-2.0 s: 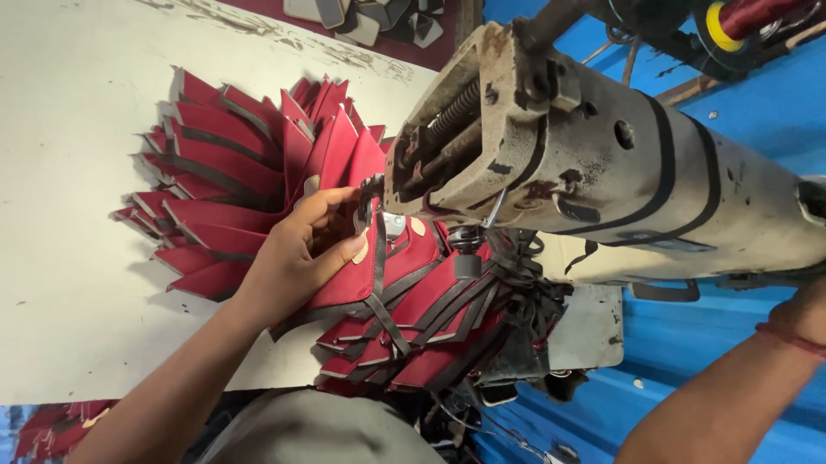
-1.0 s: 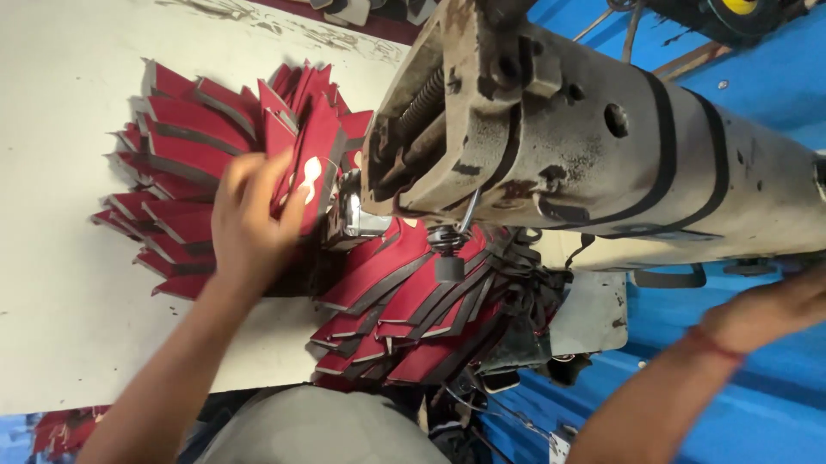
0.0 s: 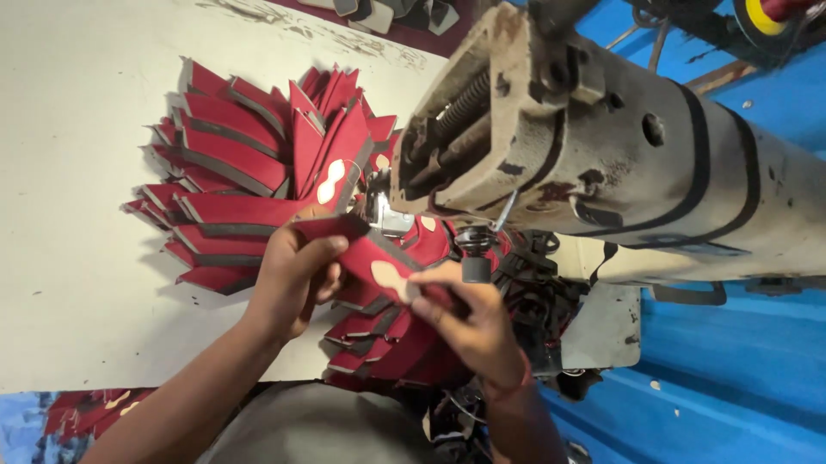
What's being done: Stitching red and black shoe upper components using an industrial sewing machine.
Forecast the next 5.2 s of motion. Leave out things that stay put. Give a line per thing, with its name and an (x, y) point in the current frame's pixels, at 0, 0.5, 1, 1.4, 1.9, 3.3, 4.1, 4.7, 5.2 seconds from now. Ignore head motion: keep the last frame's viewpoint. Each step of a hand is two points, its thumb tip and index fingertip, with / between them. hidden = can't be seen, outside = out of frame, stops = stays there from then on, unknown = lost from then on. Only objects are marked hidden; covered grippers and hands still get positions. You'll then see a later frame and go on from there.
red and black shoe upper: (372, 264) (361, 248) (336, 244) (335, 245) (346, 237) (356, 202) (372, 214) (353, 222) (353, 222)
left hand: (343, 244)/(346, 238) (356, 257)/(362, 220) (335, 227)/(357, 197) (339, 241)/(359, 208) (354, 247)/(361, 215) (358, 205)/(348, 188) (325, 155)/(355, 149) (325, 186)/(344, 195) (349, 229)/(361, 213)
right hand: (417, 304)/(415, 274) (366, 310)/(376, 252) (334, 295)/(358, 237) (347, 306)/(377, 247) (394, 295)/(389, 242) (410, 269)/(413, 238) (365, 303)/(373, 256) (441, 255)/(450, 232) (329, 328)/(327, 287)

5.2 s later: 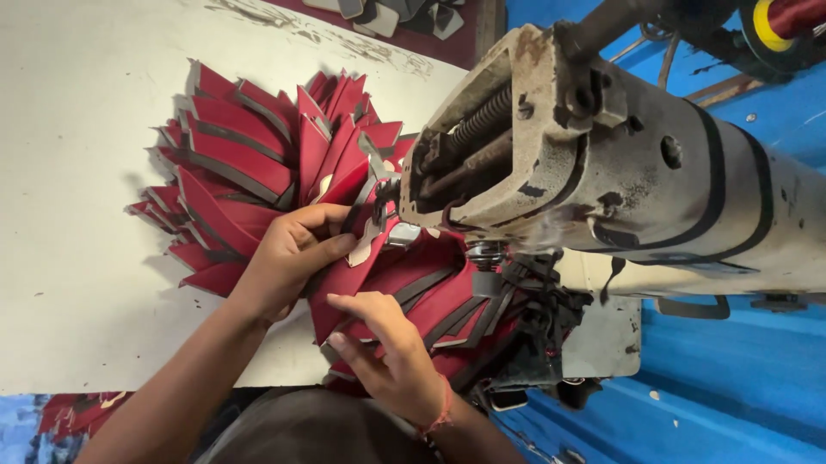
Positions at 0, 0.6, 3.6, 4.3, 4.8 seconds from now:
red and black shoe upper: (364, 238) (374, 226) (374, 213) (379, 228) (378, 227)
left hand: (354, 240)/(366, 223) (373, 247)/(362, 230) (371, 247)/(374, 219) (367, 239)/(371, 231) (366, 231)/(365, 235)
right hand: (333, 339)/(332, 298) (408, 313)/(413, 267) unknown

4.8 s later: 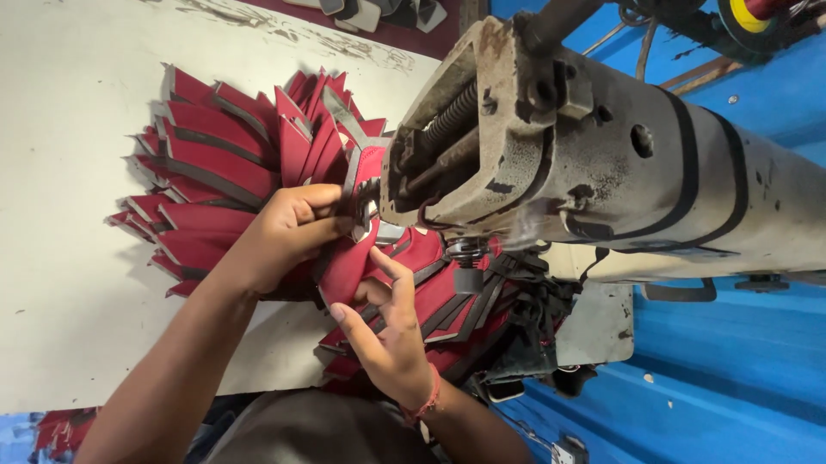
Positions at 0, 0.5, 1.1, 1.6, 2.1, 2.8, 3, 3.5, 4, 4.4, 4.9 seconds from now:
red and black shoe upper: (361, 226) (357, 210) (346, 200) (357, 210) (349, 239) (352, 250) (352, 250) (350, 249) (290, 189) (312, 197) (291, 202)
left hand: (349, 230)/(349, 234) (340, 217)/(355, 193) (337, 214)/(322, 174) (343, 260)/(330, 208) (343, 232)/(350, 190) (357, 232)/(359, 195) (358, 225)/(362, 187) (359, 241)/(368, 190) (296, 184)/(309, 144) (318, 221)/(317, 191) (440, 296)/(429, 270)
right hand: (339, 308)/(370, 249) (372, 303)/(381, 239) (415, 251)/(399, 225) (392, 285)/(395, 246) (358, 311)/(351, 275) (700, 285)/(720, 277) (806, 264)/outside (798, 287)/(796, 254) outside (822, 280)/outside (473, 281)/(491, 248)

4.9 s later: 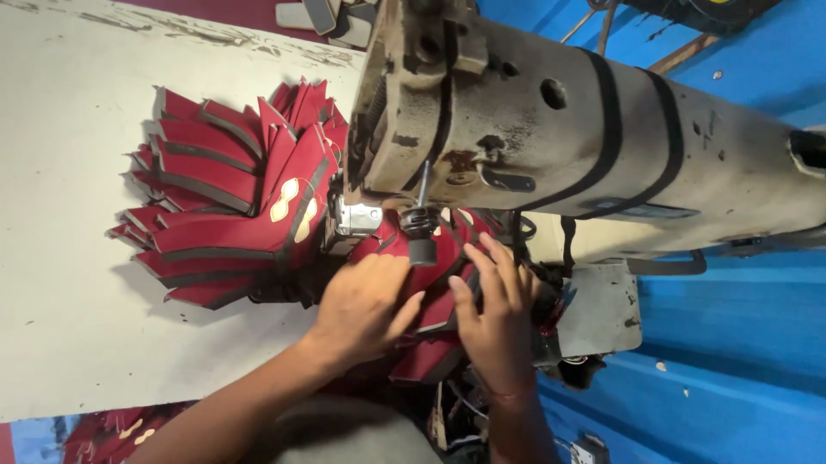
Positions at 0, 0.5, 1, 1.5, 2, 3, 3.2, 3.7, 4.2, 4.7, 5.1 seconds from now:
red and black shoe upper: (387, 255) (326, 309) (313, 259) (300, 253) (301, 257) (326, 237) (316, 244) (322, 222) (322, 228) (336, 233) (319, 227)
left hand: (420, 300)/(408, 274) (327, 305)/(333, 298) (304, 242)/(314, 217) (315, 255)/(333, 222) (309, 251)/(326, 225) (332, 246)/(330, 215) (326, 230)/(341, 204) (319, 229)/(314, 208) (311, 235)/(306, 200) (296, 190)/(310, 162) (266, 168)/(304, 186)
right hand: (451, 283)/(467, 250) (378, 355)/(379, 326) (365, 314)/(369, 268) (319, 325)/(341, 265) (317, 318)/(335, 262) (379, 295)/(373, 261) (346, 307)/(350, 265) (384, 269)/(374, 239) (334, 321)/(343, 271) (335, 320)/(346, 270) (373, 305)/(375, 265)

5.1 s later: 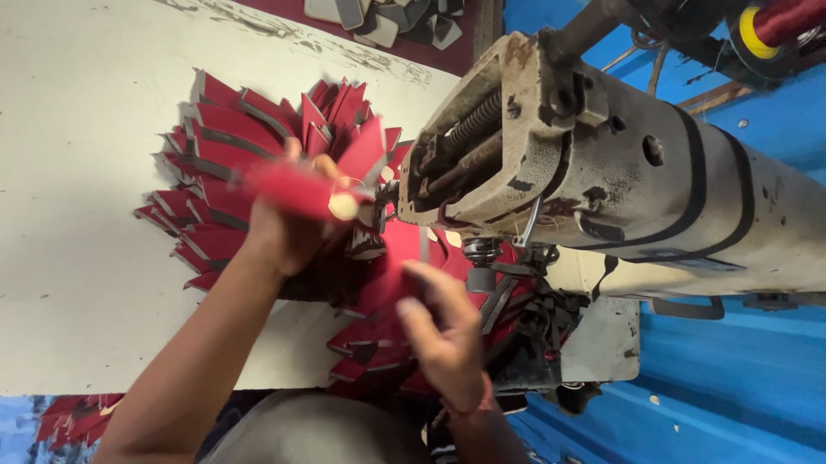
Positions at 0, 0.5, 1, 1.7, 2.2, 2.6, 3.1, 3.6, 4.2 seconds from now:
red and black shoe upper: (368, 226) (362, 238) (366, 235) (370, 235) (371, 221) (364, 210) (368, 211) (365, 202) (352, 249)
left hand: (303, 156)/(341, 178) (343, 239)/(355, 234) (354, 249)/(352, 234) (360, 231)/(370, 207) (357, 214)/(359, 201) (352, 221)/(335, 206) (369, 255)/(343, 228) (334, 200)/(322, 145) (348, 236)/(363, 203)
right hand: (402, 305)/(406, 265) (353, 325)/(352, 289) (371, 329)/(377, 287) (357, 318)/(379, 262) (374, 310)/(389, 250) (422, 274)/(411, 243) (425, 264)/(418, 236) (416, 279)/(441, 244) (325, 314)/(318, 295)

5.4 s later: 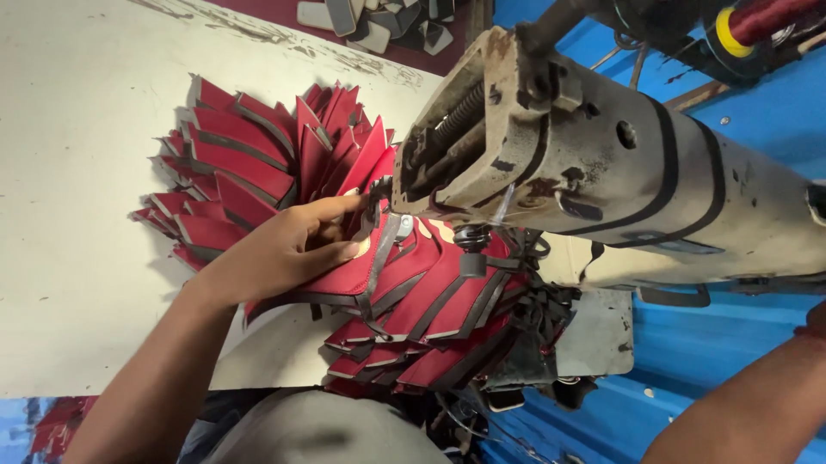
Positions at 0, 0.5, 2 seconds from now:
red and black shoe upper: (346, 260) (315, 200) (300, 219)
left hand: (358, 250)/(364, 201) (324, 197)/(340, 163) (273, 272)/(282, 261)

